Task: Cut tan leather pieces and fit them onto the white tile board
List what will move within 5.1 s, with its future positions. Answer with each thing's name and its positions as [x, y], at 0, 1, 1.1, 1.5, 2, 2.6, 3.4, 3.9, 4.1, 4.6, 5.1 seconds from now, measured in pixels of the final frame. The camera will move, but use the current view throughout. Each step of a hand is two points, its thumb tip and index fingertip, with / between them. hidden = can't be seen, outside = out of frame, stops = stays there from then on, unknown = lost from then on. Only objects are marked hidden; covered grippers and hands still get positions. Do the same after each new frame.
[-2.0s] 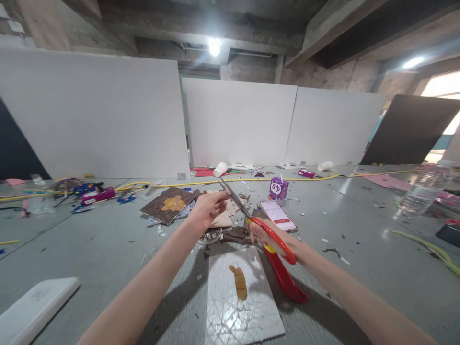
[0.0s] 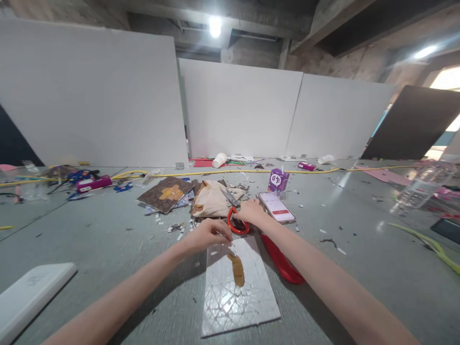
small tan leather piece: [229, 241] [234, 242] [235, 246] [233, 250] [232, 251] [231, 241] [227, 240] [225, 239] [227, 241] [232, 251] [231, 254]
left hand: [231, 242]/[235, 244] [226, 230]/[232, 231] [224, 231]/[232, 234] [220, 245]/[229, 244] [231, 248]/[235, 250] [229, 241]/[230, 242] [226, 239]/[228, 243] [224, 241]/[229, 240] [225, 242]/[229, 243] [219, 252]/[227, 259] [224, 255]/[228, 261]
right hand: [235, 214]/[238, 208] [235, 242]/[237, 245] [237, 246]/[237, 248] [234, 249]/[235, 253] [233, 252]/[234, 255] [234, 240]/[234, 241] [258, 196]/[262, 189] [226, 238]/[225, 234] [227, 240]/[226, 241] [236, 245]/[230, 250] [235, 249]/[232, 252]

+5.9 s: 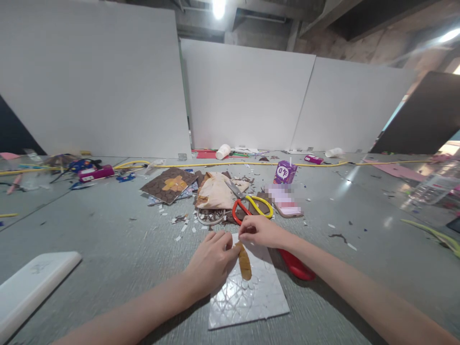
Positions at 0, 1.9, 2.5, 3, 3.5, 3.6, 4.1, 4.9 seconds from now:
red and yellow scissors: [245, 200] [241, 205] [247, 191] [270, 190] [269, 199] stops
small tan leather piece: [240, 244] [241, 209] [240, 207] [240, 176] [235, 176] stops
left hand: [234, 254]/[238, 256] [243, 210]/[244, 209] [243, 206]/[244, 205] [240, 177]/[241, 178] [237, 176]/[237, 177] stops
right hand: [242, 238]/[239, 239] [240, 213]/[244, 204] [244, 198]/[249, 197] [266, 197]/[260, 201] [263, 204]/[266, 212] [263, 204]/[266, 211] [262, 203]/[269, 215] [266, 205]/[275, 216]

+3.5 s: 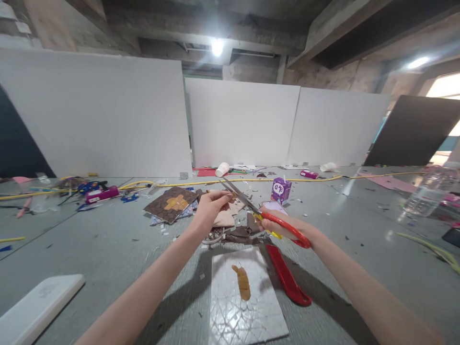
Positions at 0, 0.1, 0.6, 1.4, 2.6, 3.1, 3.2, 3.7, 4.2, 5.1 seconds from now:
red and yellow scissors: [264, 217] [265, 217] [265, 216] [266, 216] [265, 211] [260, 215] [259, 215] [255, 219] [254, 222] [253, 222]
right hand: [258, 221]/[263, 229] [258, 222]/[263, 229] [258, 221]/[265, 232] [262, 222]/[271, 233] [262, 212]/[260, 225] [254, 219]/[257, 229] [253, 220]/[257, 230] [247, 221]/[253, 233] [244, 221]/[248, 236] [243, 221]/[253, 241]

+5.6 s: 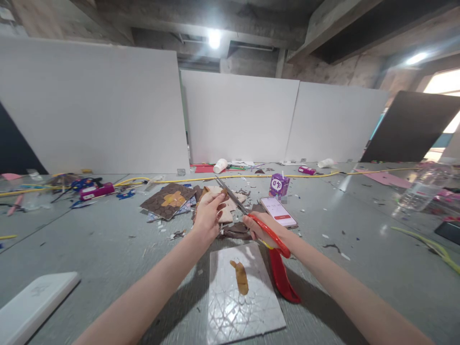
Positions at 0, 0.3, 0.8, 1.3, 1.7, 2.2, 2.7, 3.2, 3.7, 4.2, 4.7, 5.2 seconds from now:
red and yellow scissors: [252, 218] [253, 218] [255, 216] [257, 217] [258, 217] [260, 209] [248, 214] [239, 217] [243, 214] stops
small tan leather piece: [225, 195] [224, 194] [222, 192] [221, 193] [222, 193] [225, 194] [228, 226] [229, 240] [232, 243] [237, 258] stops
left hand: [228, 192]/[225, 195] [227, 191]/[223, 194] [224, 191]/[222, 192] [223, 191]/[223, 192] [222, 191]/[222, 192] [226, 194]/[224, 194] [227, 228]/[227, 227] [226, 242]/[227, 244] [231, 245]/[232, 249] [220, 248]/[227, 251] [227, 259]/[234, 264] [227, 256]/[231, 265]
right hand: [241, 218]/[254, 237] [242, 217]/[256, 236] [244, 218]/[258, 232] [245, 219]/[262, 233] [247, 218]/[264, 233] [248, 209]/[257, 222] unknown

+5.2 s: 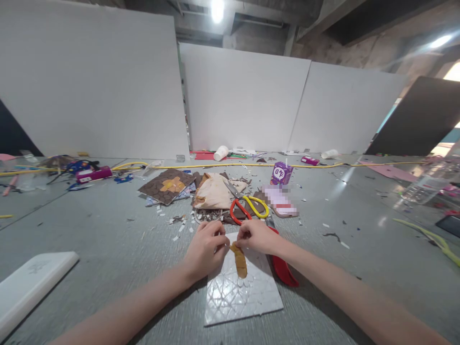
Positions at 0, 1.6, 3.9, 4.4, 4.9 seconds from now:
red and yellow scissors: [243, 200] [243, 200] [265, 204] stops
small tan leather piece: [234, 245] [234, 232] [231, 173] stops
left hand: [226, 241]/[229, 249] [232, 232]/[233, 234] [236, 174]/[230, 174] stops
right hand: [237, 244]/[236, 245] [235, 238]/[234, 242] [250, 204]/[262, 220] unknown

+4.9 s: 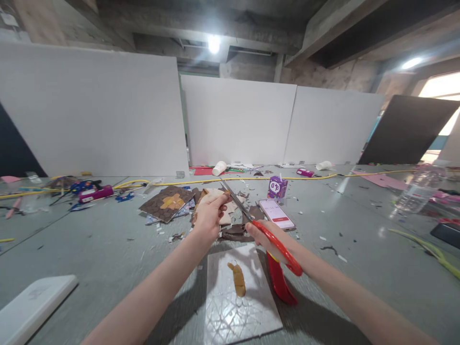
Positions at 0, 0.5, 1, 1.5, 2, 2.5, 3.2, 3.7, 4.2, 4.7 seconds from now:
red and yellow scissors: [257, 223] [257, 225] [257, 224] [257, 225] [257, 223] [248, 221] [241, 219] [241, 220] [242, 219] [246, 217]
small tan leather piece: [227, 194] [227, 194] [227, 195] [228, 196] [229, 197] [230, 223] [233, 262] [233, 262] [234, 261] [240, 261]
left hand: [231, 195]/[230, 194] [231, 195]/[229, 194] [230, 194]/[228, 194] [231, 194]/[228, 195] [232, 195]/[229, 198] [233, 225]/[234, 224] [233, 258]/[236, 262] [231, 258]/[234, 258] [235, 304]/[227, 258] [232, 305]/[243, 262]

